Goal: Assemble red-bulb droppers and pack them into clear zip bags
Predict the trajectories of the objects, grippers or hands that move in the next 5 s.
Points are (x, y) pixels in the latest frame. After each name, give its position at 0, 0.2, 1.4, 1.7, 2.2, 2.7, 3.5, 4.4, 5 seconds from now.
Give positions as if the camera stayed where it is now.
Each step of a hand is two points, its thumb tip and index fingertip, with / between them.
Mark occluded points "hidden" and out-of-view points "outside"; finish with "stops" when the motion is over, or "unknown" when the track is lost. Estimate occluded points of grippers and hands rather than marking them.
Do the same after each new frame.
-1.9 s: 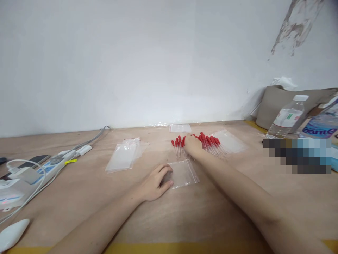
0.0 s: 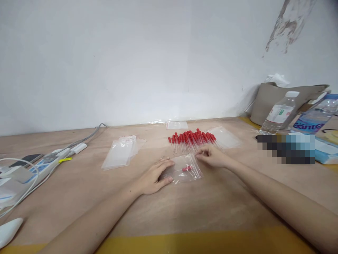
red-bulb dropper: hidden hidden (201, 156) (200, 159) (184, 169) (181, 172) stops
red-bulb dropper: hidden hidden hidden hidden hidden (192, 139) (207, 151) (184, 168) (182, 169)
left hand: (172, 179)/(176, 164) (169, 176)/(174, 169) (168, 177)/(174, 172) (168, 177)/(174, 171) (169, 177)/(174, 168) (168, 177)/(172, 173) (168, 177)/(173, 170) (170, 180)/(173, 168) (169, 182)/(174, 170)
right hand: (197, 156)/(195, 157) (196, 137)/(194, 139) (207, 146)/(208, 147) (209, 149)/(211, 150) (195, 167)/(193, 169) (190, 137)/(190, 137) (211, 142)/(214, 139) (193, 167)/(190, 169) (199, 131)/(201, 128)

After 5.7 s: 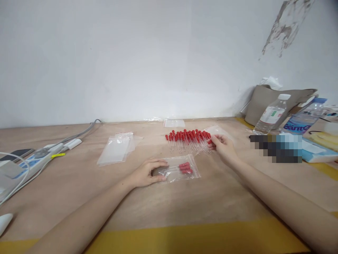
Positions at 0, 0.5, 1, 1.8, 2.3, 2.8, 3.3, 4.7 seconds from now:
red-bulb dropper: (205, 147) (192, 157) (180, 164) (178, 166) (178, 166) (178, 166) hidden hidden
red-bulb dropper: hidden hidden hidden (186, 136) (206, 140) (199, 154) (189, 161) (177, 162)
right hand: (210, 135)/(212, 138) (199, 149)/(203, 150) (188, 161)/(188, 159) (182, 130)/(185, 132) (211, 126)/(212, 129) (205, 145)/(207, 148) (193, 161)/(194, 158) (182, 134)/(185, 134)

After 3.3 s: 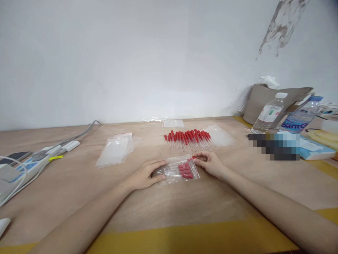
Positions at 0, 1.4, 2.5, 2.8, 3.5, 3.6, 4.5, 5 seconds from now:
clear zip bag: (180, 169) (178, 168) (154, 160) (145, 144) stops
clear zip bag: (113, 151) (113, 151) (113, 151) (113, 151) (113, 150) (115, 148) (183, 169) (182, 166)
red-bulb dropper: (188, 161) (176, 162) hidden hidden hidden hidden hidden hidden
red-bulb dropper: hidden hidden hidden hidden (180, 137) (181, 136) (194, 154) (187, 166)
left hand: (165, 178)/(170, 163) (165, 178)/(171, 166) (165, 173)/(163, 164) (149, 150)/(150, 144) (121, 144)/(119, 147) (126, 139)/(125, 141) (173, 179)/(175, 162) (176, 178)/(180, 162)
right hand: (192, 161)/(193, 158) (181, 134)/(184, 134) (181, 170)/(177, 166) (188, 160)/(187, 161) (178, 133)/(180, 134) (178, 133)/(179, 133) (199, 146)/(202, 147) (197, 167)/(197, 162)

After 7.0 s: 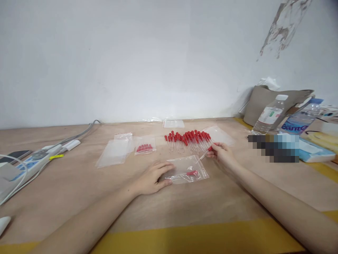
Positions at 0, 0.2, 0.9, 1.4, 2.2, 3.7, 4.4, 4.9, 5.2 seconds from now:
red-bulb dropper: (205, 155) (196, 159) (184, 171) (184, 171) (184, 171) hidden hidden hidden hidden
red-bulb dropper: hidden hidden hidden (191, 135) (209, 153) (184, 168) (184, 168) (184, 168) hidden
red-bulb dropper: hidden hidden hidden hidden hidden hidden (201, 136) (203, 153) (195, 157)
right hand: (211, 144)/(214, 145) (203, 154)/(206, 152) (200, 161)/(197, 161) (187, 132)/(188, 133) (215, 139)/(216, 144) (199, 139)/(198, 139) (203, 126)/(203, 125) (208, 144)/(212, 145) (200, 156)/(202, 153)

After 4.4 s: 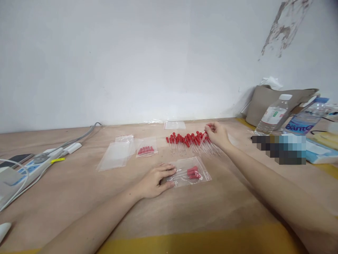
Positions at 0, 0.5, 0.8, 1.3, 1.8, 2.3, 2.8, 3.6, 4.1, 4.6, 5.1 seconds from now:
red-bulb dropper: (204, 138) (206, 155) (197, 160) (189, 167) (186, 166) (186, 167) (186, 167) (186, 167) hidden hidden hidden
red-bulb dropper: hidden hidden hidden hidden hidden (206, 137) (205, 136) (206, 157) (193, 164) (185, 166) (186, 167)
right hand: (205, 127)/(205, 126) (211, 146)/(215, 147) (203, 159)/(205, 155) (194, 163)/(194, 165) (197, 169)/(197, 164) (200, 133)/(200, 132) (202, 129)/(203, 127) (212, 147)/(216, 148) (199, 160)/(201, 158) (194, 163)/(190, 164) (196, 165)/(201, 168)

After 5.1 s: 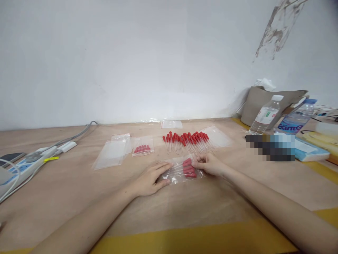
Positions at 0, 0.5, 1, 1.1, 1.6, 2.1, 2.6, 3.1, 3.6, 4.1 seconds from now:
clear zip bag: (183, 169) (178, 148) (150, 148) (147, 143) stops
clear zip bag: (110, 155) (110, 155) (110, 155) (110, 155) (110, 155) (109, 151) (108, 148) (113, 140) (182, 174) (182, 170)
red-bulb dropper: hidden hidden hidden hidden hidden hidden (184, 138) (203, 147) (205, 156) (198, 159)
left hand: (170, 182)/(175, 165) (157, 153)/(154, 147) (151, 146)/(149, 138) (149, 142)/(146, 131) (135, 144)/(128, 138) (117, 154)/(116, 157) (110, 151)/(112, 156) (117, 145)/(118, 142) (169, 179)/(175, 166) (170, 182)/(174, 167)
right hand: (191, 164)/(196, 166) (190, 148)/(188, 146) (175, 170)/(180, 168) (182, 167)/(186, 166) (186, 166)/(188, 166) (182, 136)/(182, 136) (183, 134)/(184, 131) (205, 134)/(206, 133) (212, 145)/(213, 147) (205, 152)/(206, 150)

